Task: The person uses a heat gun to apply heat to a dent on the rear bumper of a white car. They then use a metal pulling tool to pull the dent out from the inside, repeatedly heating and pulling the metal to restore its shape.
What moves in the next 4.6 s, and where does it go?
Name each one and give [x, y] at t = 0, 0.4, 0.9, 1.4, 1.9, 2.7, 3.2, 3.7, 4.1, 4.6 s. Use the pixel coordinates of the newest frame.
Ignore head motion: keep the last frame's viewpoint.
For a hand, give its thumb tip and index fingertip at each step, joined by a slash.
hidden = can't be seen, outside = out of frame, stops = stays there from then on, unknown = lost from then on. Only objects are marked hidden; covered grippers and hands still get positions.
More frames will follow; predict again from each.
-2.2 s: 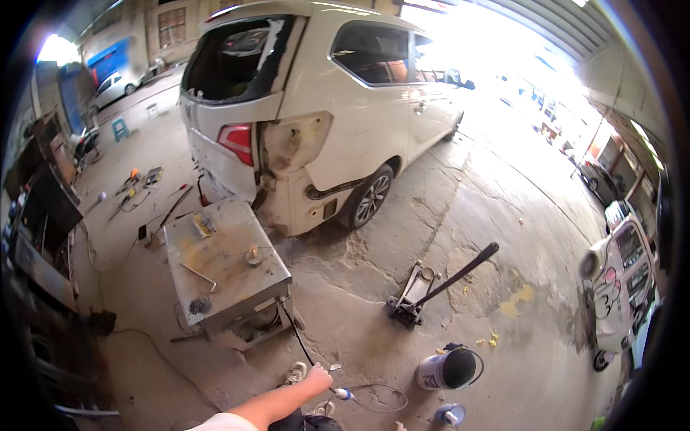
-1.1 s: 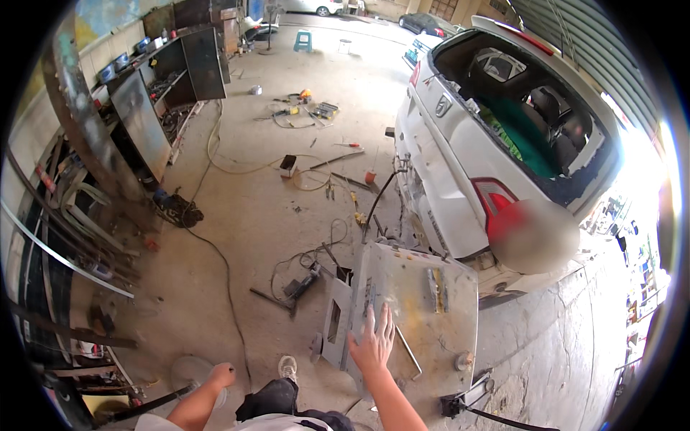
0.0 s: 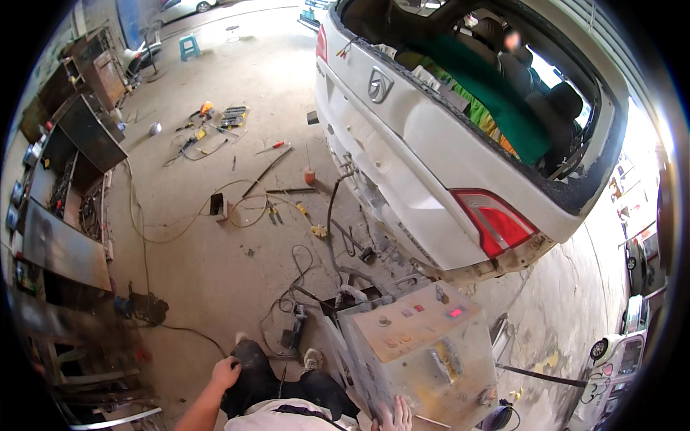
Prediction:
metal slide hammer with hook: hidden hidden hidden hidden [327, 311] [346, 316] [340, 299] [287, 252] [306, 203] [316, 198]
left hand: [239, 365]/[238, 362] [215, 335]/[213, 331] [176, 288]/[176, 285] [176, 236]/[179, 238] [240, 240]/[241, 240] [308, 293]/[304, 292] [306, 264]/[306, 258] [252, 204]/[252, 200] [254, 207]/[250, 206] [271, 204]/[270, 202]
right hand: [378, 420]/[386, 404] [280, 352]/[296, 343] [222, 312]/[227, 310] [217, 286]/[218, 288] [304, 297]/[300, 303] [327, 300]/[322, 294] [343, 301]/[342, 292] [283, 240]/[276, 238] [284, 212]/[282, 215] [351, 322]/[352, 326]

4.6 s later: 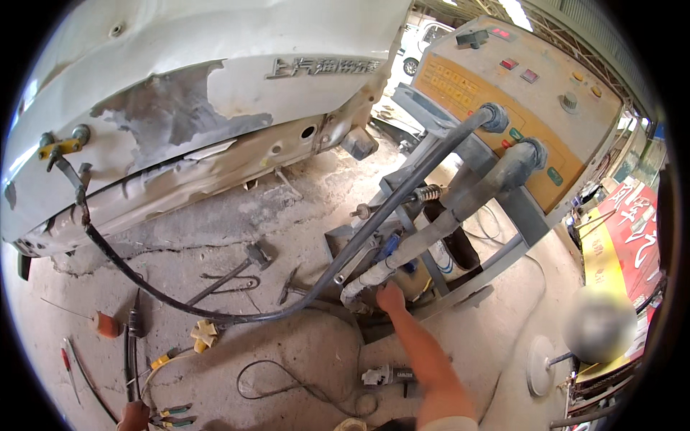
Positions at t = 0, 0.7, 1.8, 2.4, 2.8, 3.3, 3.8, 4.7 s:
blue spot welding gun: [389, 246] [395, 249] [469, 416] [555, 250] hidden hidden [66, 329] [97, 368]
cut plastic container of washers: [457, 252] [457, 252] [457, 252] [457, 252] [457, 252] [448, 239] [468, 235] [243, 357]
left hand: [146, 411]/[144, 412] [166, 430]/[160, 428] [428, 367]/[447, 325] [463, 332]/[424, 251] [26, 234]/[63, 212] unknown
right hand: [379, 290]/[384, 290] [376, 259]/[377, 263] outside unknown

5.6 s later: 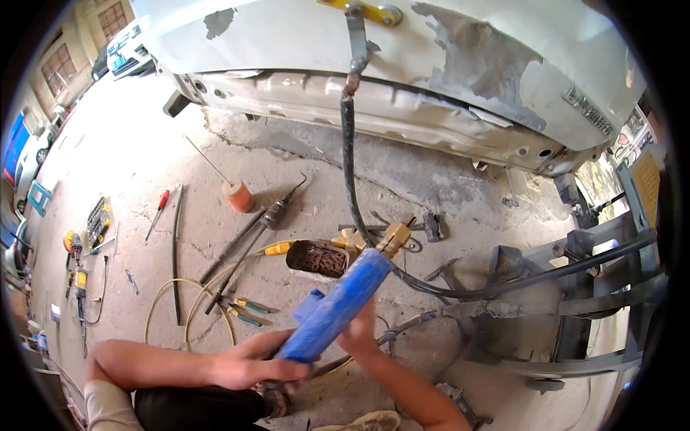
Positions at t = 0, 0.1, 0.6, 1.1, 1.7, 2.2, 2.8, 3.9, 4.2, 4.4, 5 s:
blue spot welding gun: [337, 305] [363, 296] [431, 341] [342, 380] [343, 367] [326, 377] [343, 364] hidden hidden hidden [476, 387]
left hand: [303, 372]/[313, 362] [344, 365]/[347, 358] [317, 319]/[318, 304] [294, 295]/[300, 278] [294, 301]/[298, 284] [307, 278]/[300, 266] [303, 292]/[300, 278] [352, 257]/[355, 252] [528, 215]/[524, 208] [550, 246]/[545, 240] [574, 211]/[549, 229]
right hand: [328, 312]/[348, 283] [336, 323]/[372, 291] [408, 350]/[409, 343] [329, 387]/[332, 387] [326, 376]/[334, 383] [333, 388]/[340, 380] [334, 377]/[341, 373] [380, 406]/[385, 383] outside/[417, 415] [420, 430]/[424, 412] [472, 427]/[484, 392]

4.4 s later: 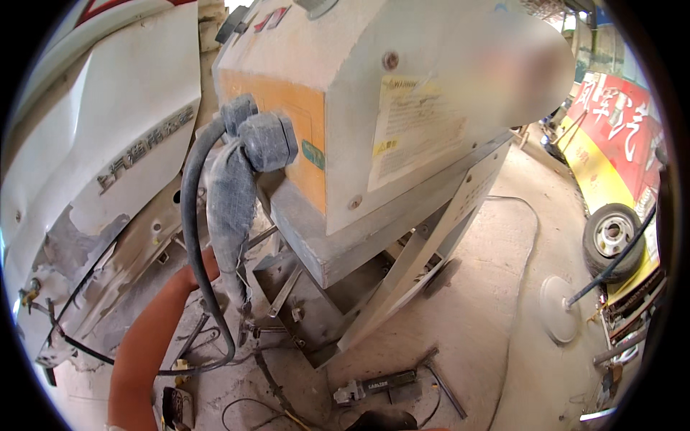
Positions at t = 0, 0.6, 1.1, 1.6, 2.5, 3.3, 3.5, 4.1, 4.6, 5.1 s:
left hand: [233, 258]/[237, 253] [131, 286]/[162, 294] [166, 408]/[179, 412] [188, 407]/[186, 402] [173, 404]/[175, 401] [152, 404]/[156, 401] [167, 406]/[171, 406] [183, 414]/[181, 413] [178, 402]/[179, 402] [188, 402]/[186, 400]

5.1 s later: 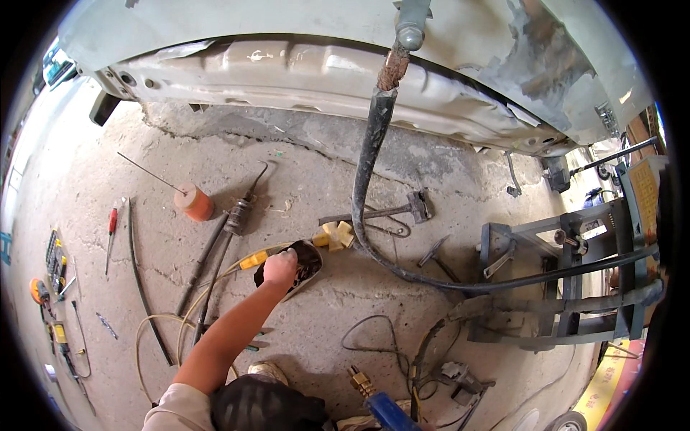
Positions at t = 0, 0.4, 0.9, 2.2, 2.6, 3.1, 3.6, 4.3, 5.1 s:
blue spot welding gun: [388, 412] [385, 411] [381, 410] [315, 328] [346, 347] [408, 379] [521, 410] hidden [587, 368]
left hand: [290, 262]/[288, 258] [273, 262]/[277, 262] [290, 264]/[285, 259] [250, 259]/[273, 287] [295, 261]/[316, 295] [408, 399]/[378, 422] [549, 365]/[505, 411] [549, 91]/[570, 147] [563, 167]/[559, 192]
right hand: outside outside outside outside/[311, 393] [433, 352]/[451, 301] unknown

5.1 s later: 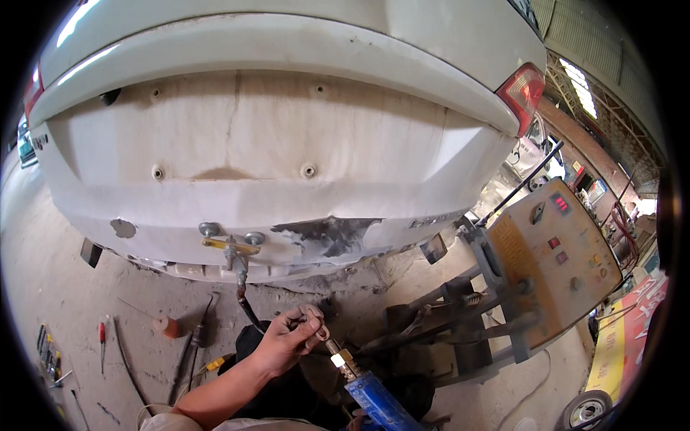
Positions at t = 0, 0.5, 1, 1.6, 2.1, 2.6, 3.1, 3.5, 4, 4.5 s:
blue spot welding gun: [379, 402] [385, 406] [387, 410] [370, 388] [299, 388] [315, 373] [315, 369] [312, 368] [310, 368] [324, 367]
copper pull ring washer: [321, 331] [332, 338] [344, 349] [340, 331] [269, 344] hidden hidden hidden hidden hidden
left hand: [312, 318]/[322, 324] [325, 322]/[333, 330] [334, 331]/[346, 340] [335, 320]/[345, 327] [256, 317]/[263, 326] [245, 314]/[240, 307] [246, 314]/[243, 310] [240, 310]/[240, 311] [246, 309]/[246, 308] [227, 326]/[234, 335]
right hand: outside/[369, 409] [364, 430]/[366, 411] [359, 430]/[363, 410] [345, 420]/[353, 400] [327, 415]/[323, 408] [324, 413]/[330, 400] [326, 408]/[329, 397] [319, 413]/[325, 395] [317, 411]/[322, 394] [323, 403]/[328, 386]

